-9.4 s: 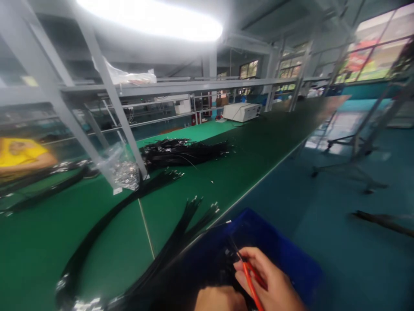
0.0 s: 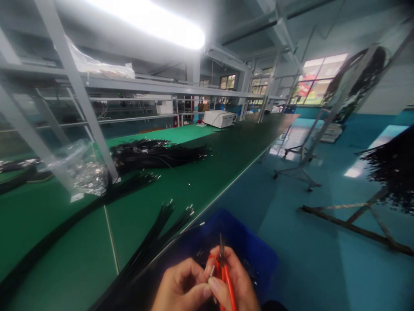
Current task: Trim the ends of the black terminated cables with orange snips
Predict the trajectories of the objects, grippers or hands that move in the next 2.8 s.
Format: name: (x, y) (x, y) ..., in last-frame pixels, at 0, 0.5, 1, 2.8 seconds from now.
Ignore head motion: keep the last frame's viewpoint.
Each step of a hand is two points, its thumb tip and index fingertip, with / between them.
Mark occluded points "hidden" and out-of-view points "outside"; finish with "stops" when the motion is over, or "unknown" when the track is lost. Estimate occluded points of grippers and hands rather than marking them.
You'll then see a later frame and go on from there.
orange-handled snips: (224, 272) (221, 270) (234, 269) hidden
black terminated cable bunch: (210, 278) (205, 282) (211, 274) (203, 268)
left hand: (212, 285)/(205, 290) (205, 280)/(203, 286) (209, 277)/(201, 283) (205, 271)/(205, 281)
right hand: (213, 275)/(214, 254) (212, 277)/(209, 254) (219, 262)/(222, 248) unknown

